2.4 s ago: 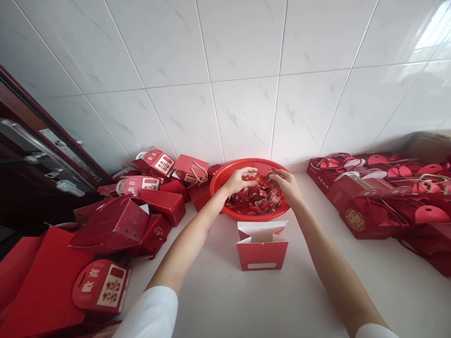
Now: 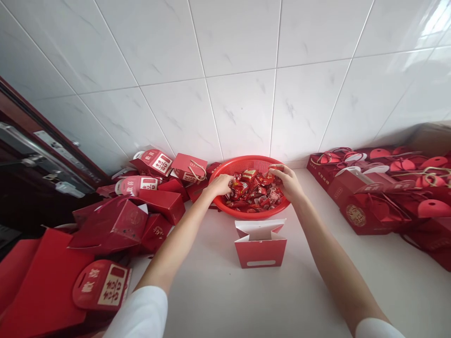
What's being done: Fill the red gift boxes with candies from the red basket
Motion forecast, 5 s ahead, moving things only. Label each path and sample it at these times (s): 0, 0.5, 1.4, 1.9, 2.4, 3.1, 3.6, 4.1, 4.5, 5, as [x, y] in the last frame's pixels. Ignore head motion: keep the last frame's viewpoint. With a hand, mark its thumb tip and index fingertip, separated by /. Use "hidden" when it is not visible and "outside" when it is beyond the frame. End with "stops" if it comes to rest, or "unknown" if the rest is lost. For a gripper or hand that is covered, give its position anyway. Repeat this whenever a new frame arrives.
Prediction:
left hand: [232, 192]/[237, 187] [243, 204]/[245, 200] [253, 180]/[257, 179] [229, 188]/[239, 187] [236, 181]/[242, 180] [242, 197]/[242, 189] [240, 199]/[243, 190] [257, 202]/[260, 197] [255, 199]/[257, 200] [254, 196]/[259, 197]

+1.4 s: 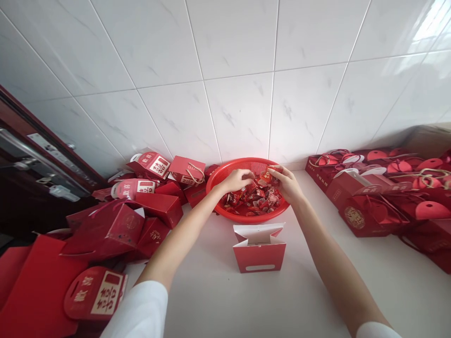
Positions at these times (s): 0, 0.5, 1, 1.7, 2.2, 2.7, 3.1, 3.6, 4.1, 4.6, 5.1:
left hand: [251, 182]/[255, 181] [227, 190]/[237, 190] [234, 183]/[240, 183] [241, 199]/[241, 191] [239, 202]/[241, 193] [256, 204]/[259, 200] [254, 201]/[256, 202] [253, 199]/[258, 200] [254, 192]/[262, 188] [261, 178]/[263, 175] [255, 175]/[254, 179]

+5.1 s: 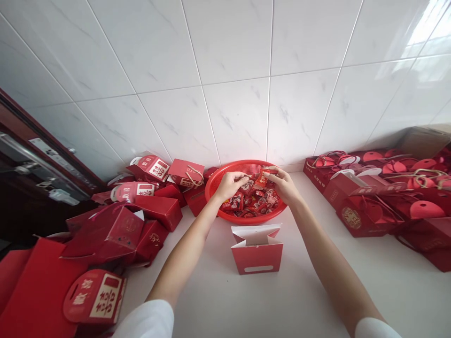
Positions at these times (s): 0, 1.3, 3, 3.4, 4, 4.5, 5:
handful of red wrapped candies: [264, 179] [268, 211] [297, 167] [297, 167] stops
red and white wrapped candy: [246, 185] [231, 239] hidden hidden hidden hidden hidden
left hand: [252, 176]/[252, 181] [241, 233]/[242, 238] [246, 204]/[244, 196] [259, 199]/[264, 198] [249, 193]/[255, 188] [249, 197]/[257, 188] [248, 190]/[245, 186]
right hand: [263, 172]/[263, 171] [259, 215]/[253, 212] [289, 170]/[287, 164] stops

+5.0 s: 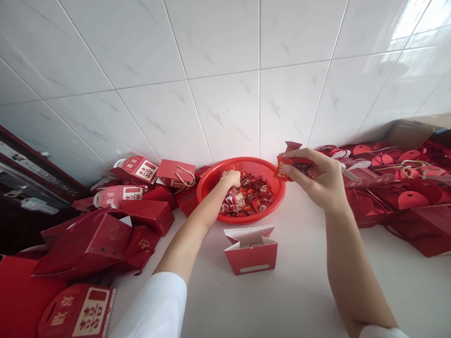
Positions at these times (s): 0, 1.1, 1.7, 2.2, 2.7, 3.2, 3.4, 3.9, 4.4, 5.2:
handful of red wrapped candies: [292, 162] [290, 162] [289, 163] [290, 164] [284, 191] [262, 215] [263, 207] [257, 210] [260, 216] [257, 219]
red and white candy packet: hidden hidden hidden [262, 179] [235, 212] [234, 245] [232, 225] [221, 223] stops
left hand: [242, 189]/[239, 185] [244, 188]/[248, 190] [263, 189]/[265, 181] [263, 183]/[264, 182] [233, 221]/[234, 198] [232, 255]/[242, 236] [230, 234]/[237, 219] [218, 230]/[227, 219] [216, 231]/[230, 223] [215, 233]/[225, 228]
right hand: [282, 166]/[281, 161] [280, 167]/[279, 160] [279, 167]/[279, 160] [281, 168]/[279, 162] [279, 196]/[277, 186] [256, 220]/[250, 216] [256, 211]/[251, 207] [247, 213]/[244, 212] [251, 221]/[246, 224] [249, 221]/[245, 223]

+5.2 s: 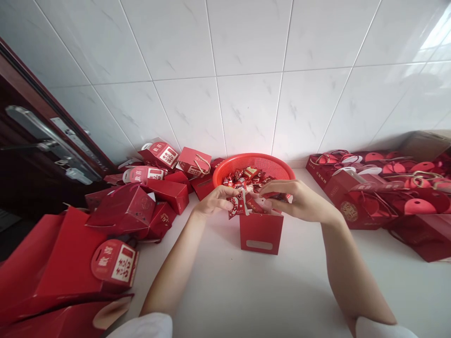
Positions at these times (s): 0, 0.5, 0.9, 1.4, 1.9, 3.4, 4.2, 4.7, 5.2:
red and white candy packet: [236, 204] [236, 205] [244, 202] [267, 192] [268, 205] hidden hidden hidden hidden
left hand: [232, 209]/[240, 208] [234, 210]/[241, 207] [245, 206]/[250, 201] [255, 201]/[258, 189] [257, 211]/[260, 191] [256, 215]/[258, 195] [257, 212]/[260, 194] stops
right hand: [265, 200]/[259, 203] [265, 207]/[250, 201] [260, 196]/[256, 190] [275, 187]/[275, 187] [277, 198]/[275, 198] [251, 213]/[268, 224] [241, 232]/[271, 218] unknown

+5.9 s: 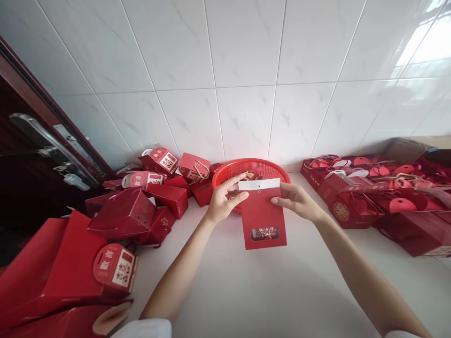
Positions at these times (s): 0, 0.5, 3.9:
left hand: [249, 193]/[247, 175] [249, 196]/[246, 184] [109, 185]/[100, 177]
right hand: [273, 200]/[261, 191] [271, 195]/[263, 191] [289, 227]/[290, 235]

